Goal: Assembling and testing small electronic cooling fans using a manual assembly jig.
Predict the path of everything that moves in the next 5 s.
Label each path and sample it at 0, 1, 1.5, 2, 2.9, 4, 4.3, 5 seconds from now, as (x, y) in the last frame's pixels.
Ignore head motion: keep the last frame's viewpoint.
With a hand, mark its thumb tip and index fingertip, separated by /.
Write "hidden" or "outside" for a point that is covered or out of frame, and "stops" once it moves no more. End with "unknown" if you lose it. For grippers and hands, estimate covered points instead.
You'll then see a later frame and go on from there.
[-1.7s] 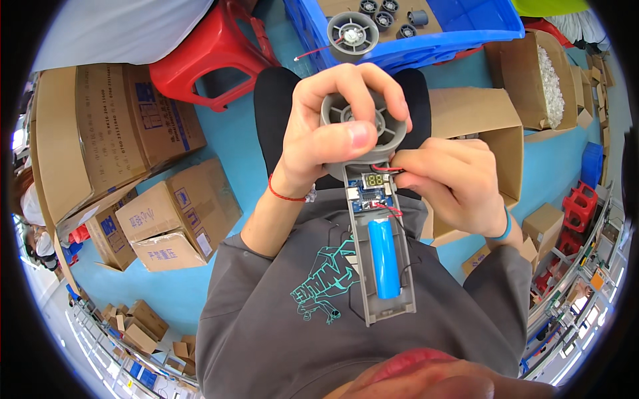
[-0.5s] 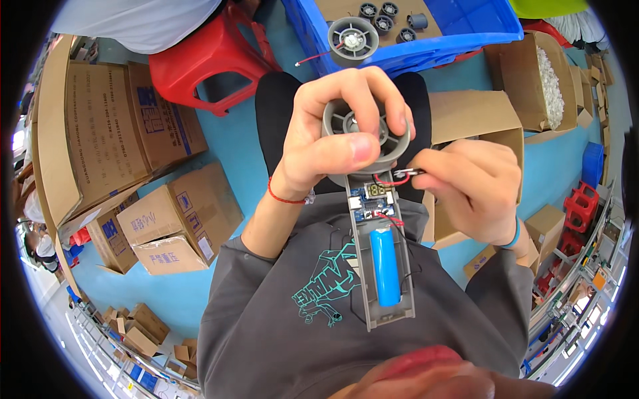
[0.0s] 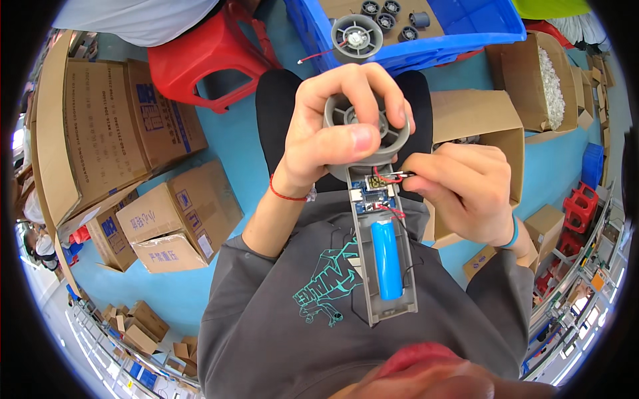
gray fan handle test jig with blue battery: (379, 219) (384, 217) (383, 220) (379, 215) (375, 210) (382, 210) (411, 205) (578, 262)
gray cylindrical fan module: (366, 120) (369, 125) (374, 125) (369, 121) (368, 122) (364, 137) (395, 155) hidden
black tweezers: (409, 175) (425, 176) (408, 182) (404, 173) (400, 176) (421, 184) hidden hidden
left hand: (364, 140)/(366, 133) (371, 142)/(367, 137) (368, 136)/(371, 133) (363, 127)/(366, 128) (362, 124)/(361, 130) (364, 137)/(380, 90) (418, 188)/(432, 81) (299, 108)/(292, 96)
right hand: (405, 190)/(413, 169) (427, 189)/(425, 169) (400, 195)/(404, 174) (398, 185)/(402, 165) (402, 188)/(408, 169) (403, 202)/(414, 175) (430, 171)/(393, 139) (581, 300)/(603, 269)

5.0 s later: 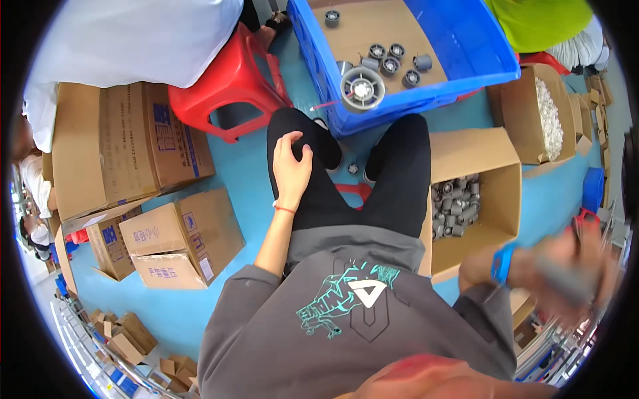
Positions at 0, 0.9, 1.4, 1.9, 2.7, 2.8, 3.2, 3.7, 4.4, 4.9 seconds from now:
gray fan handle test jig with blue battery: (569, 283) (450, 223) (388, 211) (373, 228) (361, 291) (359, 297) (351, 290) (348, 282) (276, 195) (304, 164)
gray cylindrical fan module: hidden (432, 156) (365, 136) (368, 167) (364, 229) (361, 236) (351, 229) (348, 231) (443, 93) outside
left hand: (308, 148)/(302, 136) (386, 223)/(302, 82) (388, 172)/(361, 89) (391, 200)/(384, 138) (387, 260)/(373, 209) (383, 264)/(368, 213) (374, 255)/(358, 210) (369, 254)/(366, 208) (258, 149)/(264, 117) (286, 141)/(290, 140)
right hand: (574, 318)/(595, 286) (449, 209)/(439, 157) (394, 174)/(396, 160) (389, 215)/(394, 132) (393, 279)/(384, 202) (390, 282)/(383, 205) (382, 277)/(372, 198) (374, 276)/(369, 210) (459, 132)/(465, 67) outside

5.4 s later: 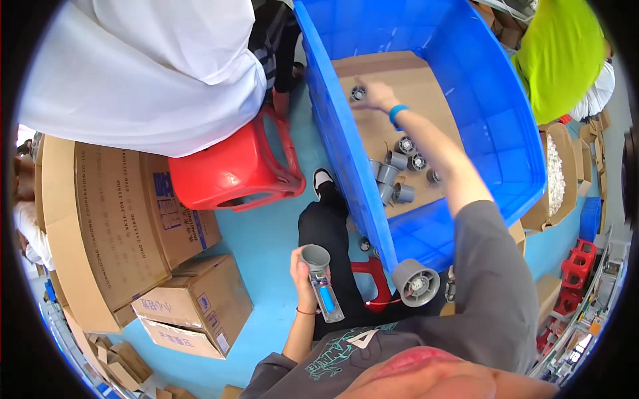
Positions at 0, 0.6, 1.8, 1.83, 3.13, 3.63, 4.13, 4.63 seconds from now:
gray fan handle test jig with blue battery: (321, 283) (317, 383) (381, 395) (380, 394) outside outside (411, 393) (410, 392)
gray cylindrical fan module: (357, 94) (496, 337) (460, 372) (461, 371) (416, 380) (410, 379) (409, 376) (412, 372)
black tweezers: hidden hidden (468, 378) (468, 378) (495, 362) (431, 371) (434, 369) (434, 365)
left hand: (297, 263)/(309, 252) (294, 351)/(367, 312) (415, 385)/(430, 347) (414, 383)/(430, 345) (387, 394)/(431, 332) outside/(412, 328) (397, 394)/(411, 335) (400, 390)/(414, 330)
right hand: (355, 110)/(355, 84) (507, 322)/(507, 327) (487, 355)/(451, 377) (486, 355)/(452, 377) (466, 389)/(466, 337) (428, 374)/(428, 371) (433, 371)/(437, 369) (433, 368)/(434, 363)

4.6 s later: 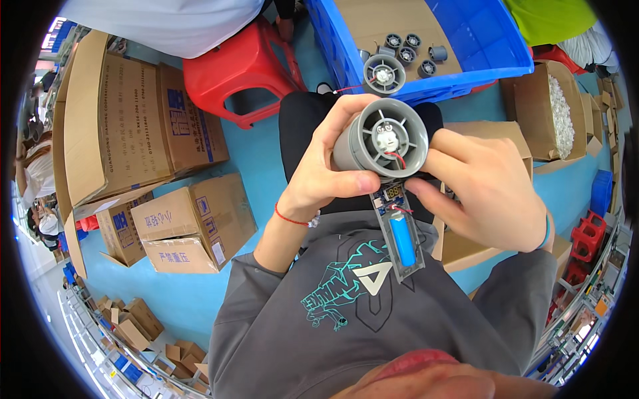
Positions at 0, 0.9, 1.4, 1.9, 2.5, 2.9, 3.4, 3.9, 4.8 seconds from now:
gray fan handle test jig with blue battery: (394, 210) (393, 227) (407, 199) (406, 217) (435, 196) (444, 190) (413, 195) (383, 211) (373, 211)
gray cylindrical fan module: (383, 140) (392, 143) (386, 129) (392, 142) (413, 142) (424, 131) (397, 131) (385, 146) (382, 135)
black tweezers: (423, 177) (437, 168) (448, 172) (445, 195) (461, 173) (475, 151) (439, 177) (423, 182) hidden
left hand: (375, 185)/(380, 99) (400, 175)/(405, 104) (404, 158)/(393, 88) (403, 181)/(396, 96) (417, 162)/(427, 107) (441, 163)/(438, 101) (417, 168)/(407, 103) (401, 184)/(397, 120) (390, 179)/(387, 103)
right hand: (424, 188)/(422, 169) (427, 195)/(417, 197) (414, 177)/(415, 169) (418, 208)/(426, 211) (438, 173)/(437, 184) (453, 160)/(451, 174) (423, 182)/(424, 193) (429, 184)/(416, 189) (546, 134)/(527, 125)

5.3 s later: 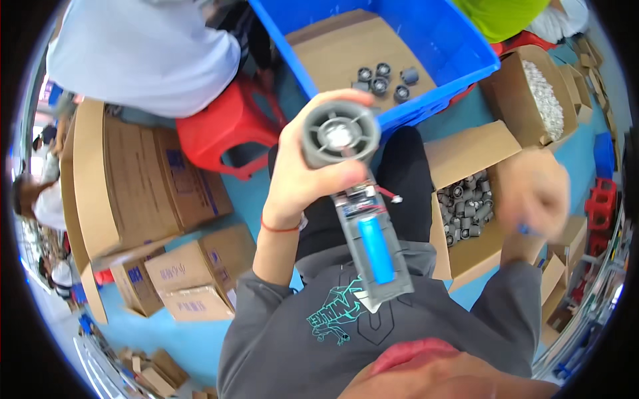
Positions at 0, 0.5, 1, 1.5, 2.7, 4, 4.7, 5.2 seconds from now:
gray fan handle test jig with blue battery: (364, 217) (368, 214) (371, 223) (368, 228) (384, 201) (403, 210) (551, 157) (576, 239)
gray cylindrical fan module: (340, 136) (347, 142) (362, 150) (361, 150) (349, 144) (377, 166) (579, 92) hidden
black tweezers: hidden (425, 183) (422, 185) (418, 194) (391, 182) (421, 172) (518, 177) (570, 182)
left hand: (358, 178)/(356, 104) (375, 171)/(371, 110) (382, 189)/(389, 120) (369, 191)/(386, 114) (358, 199)/(351, 107) (390, 191)/(387, 120) (285, 173)/(271, 163) (299, 188)/(278, 178)
right hand: (511, 219)/(491, 221) (418, 195)/(412, 189) (413, 197)/(413, 203) (399, 203)/(401, 196) (396, 194)/(403, 183) (397, 186)/(415, 185) (558, 167)/(586, 167) (587, 259)/(609, 218)

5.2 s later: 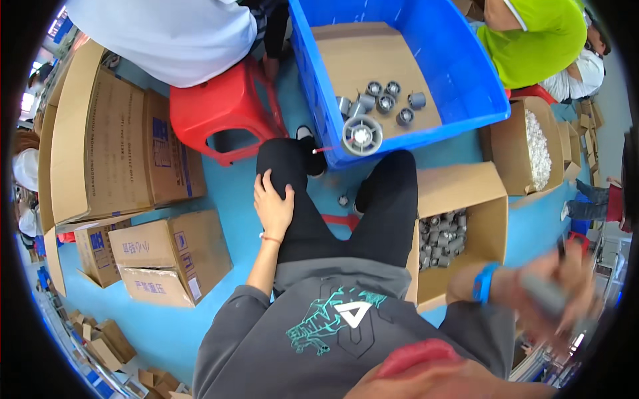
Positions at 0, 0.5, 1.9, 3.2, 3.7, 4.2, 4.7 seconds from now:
gray fan handle test jig with blue battery: (554, 299) (525, 290) (360, 243) (288, 191) (284, 195) (282, 201) (311, 244)
gray cylindrical fan module: hidden (598, 306) (336, 189) outside hidden hidden hidden
gray cylindrical fan module: hidden hidden hidden hidden hidden (362, 151) (372, 163)
black tweezers: (561, 249) (532, 238) (414, 203) hidden hidden (392, 145) (387, 174)
left hand: (286, 189)/(266, 173) (283, 174)/(265, 160) (362, 215)/(348, 148) (265, 174)/(280, 157) (264, 174)/(281, 157) (261, 157)/(308, 154) (295, 186)/(341, 168)
right hand: (560, 318)/(587, 287) (562, 236)/(548, 186) (388, 202)/(383, 194) outside outside (380, 171)/(358, 129) (419, 175)/(358, 160)

